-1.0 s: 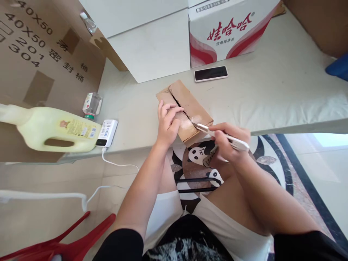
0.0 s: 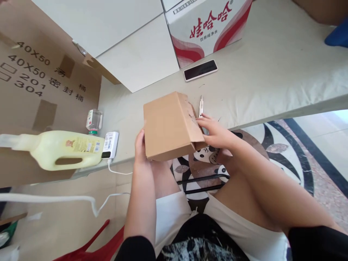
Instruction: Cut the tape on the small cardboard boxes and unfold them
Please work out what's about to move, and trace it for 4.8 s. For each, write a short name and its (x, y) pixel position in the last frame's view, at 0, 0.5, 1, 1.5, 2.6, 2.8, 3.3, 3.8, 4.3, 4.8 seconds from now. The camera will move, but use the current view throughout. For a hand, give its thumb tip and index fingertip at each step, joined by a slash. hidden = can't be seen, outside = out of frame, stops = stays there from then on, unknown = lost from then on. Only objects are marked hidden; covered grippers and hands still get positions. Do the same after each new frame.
small brown cardboard box: (170, 126) (175, 126) (176, 121) (175, 123) (168, 116) (169, 116) (167, 120) (170, 116) (169, 115) (172, 116)
white utility knife: (201, 107) (201, 107) (201, 107) (201, 107) (201, 107) (201, 107) (201, 110) (161, 146) (158, 152) (163, 150)
left hand: (145, 127)/(152, 127) (149, 130)/(150, 130) (148, 124)/(152, 127) (153, 128)/(151, 132) (157, 133)/(170, 115) (162, 133)/(172, 114) (175, 141)/(161, 118) (187, 134)/(178, 122) (188, 134)/(178, 122) (175, 135)/(179, 123)
right hand: (195, 135)/(187, 127) (194, 134)/(188, 115) (199, 124)/(192, 111) (199, 122)/(192, 112) (200, 120)/(198, 112) (205, 121)/(204, 113) (207, 117)/(207, 104) (203, 135)/(203, 130) (196, 144)/(190, 147) (198, 140)/(193, 145)

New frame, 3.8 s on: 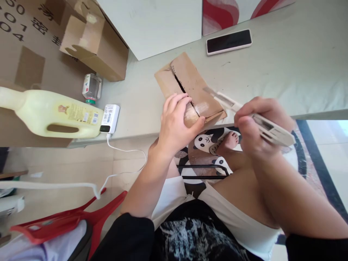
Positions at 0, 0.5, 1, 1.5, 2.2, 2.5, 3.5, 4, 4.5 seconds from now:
small brown cardboard box: (188, 93) (186, 91) (190, 92) (189, 93) (164, 94) (165, 95) (175, 90) (173, 109) (164, 114)
white utility knife: (251, 117) (224, 132) (237, 133) (292, 126) (235, 86) (227, 95) stops
left hand: (205, 118)/(194, 102) (205, 119)/(195, 102) (190, 117)/(195, 104) (202, 120)/(189, 94) (124, 116)/(114, 113) (145, 121)/(142, 122) (135, 107)/(143, 102) unknown
right hand: (236, 121)/(237, 115) (220, 131)/(211, 133) (226, 127)/(216, 132) (272, 114)/(250, 116) (218, 111)/(226, 95) (210, 117)/(209, 106) (206, 93)/(208, 94) (212, 96)/(213, 109) (203, 102)/(196, 110)

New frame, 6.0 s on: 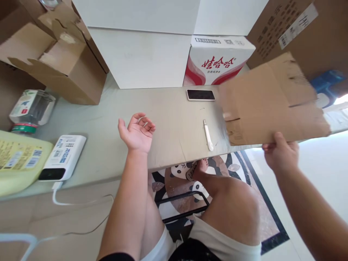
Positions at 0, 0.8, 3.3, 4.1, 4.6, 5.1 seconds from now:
small brown cardboard box: hidden hidden (182, 129) (181, 135) (170, 108) (187, 127)
left hand: (117, 117)/(142, 116) (110, 112)/(132, 115) (106, 119)/(142, 134) (148, 121)/(153, 117) (138, 115)/(147, 119) (172, 138)/(168, 148)
right hand: (270, 132)/(275, 135) (240, 91)/(241, 92) unknown

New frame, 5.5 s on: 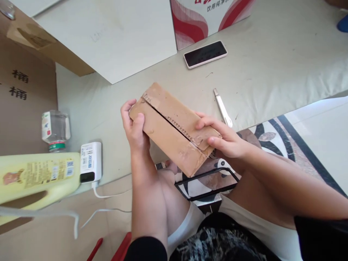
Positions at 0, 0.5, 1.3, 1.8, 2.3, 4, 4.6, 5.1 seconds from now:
white utility knife: (222, 108) (219, 104) (229, 123) (252, 161) (250, 160) (217, 120) (209, 97) (209, 97)
small brown cardboard box: (174, 129) (175, 128) (175, 128) (174, 127) (176, 126) (166, 131) (169, 117) (172, 101)
right hand: (205, 143)/(196, 133) (216, 118)/(214, 107) unknown

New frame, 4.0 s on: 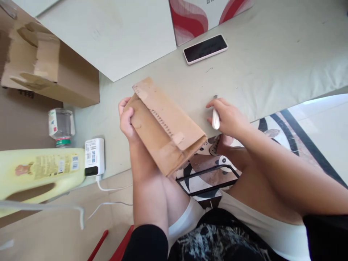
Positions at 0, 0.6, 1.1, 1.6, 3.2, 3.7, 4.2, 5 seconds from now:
white utility knife: (216, 116) (203, 114) stops
small brown cardboard box: (164, 127) (166, 112) (170, 96) (166, 98) (174, 113) (168, 111) (164, 116) (159, 85)
right hand: (210, 118)/(205, 109) (205, 131)/(190, 118) (198, 127)/(199, 105) (202, 116)/(206, 106) (226, 96)/(224, 105) (225, 94)/(219, 101) (207, 111)/(211, 95) (202, 112)/(205, 117)

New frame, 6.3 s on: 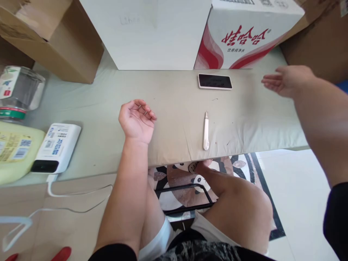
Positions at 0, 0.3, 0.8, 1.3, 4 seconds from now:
small brown cardboard box: (60, 42) (60, 42) (60, 42) (56, 43) (176, 89)
left hand: (130, 96)/(139, 104) (117, 99)/(126, 106) (91, 115)/(87, 115) (50, 123)/(59, 125) (138, 106)/(144, 106)
right hand: (278, 71)/(278, 70) (253, 83)/(251, 84) (108, 81)/(100, 76) (74, 70)/(56, 55) (211, 154)/(198, 128)

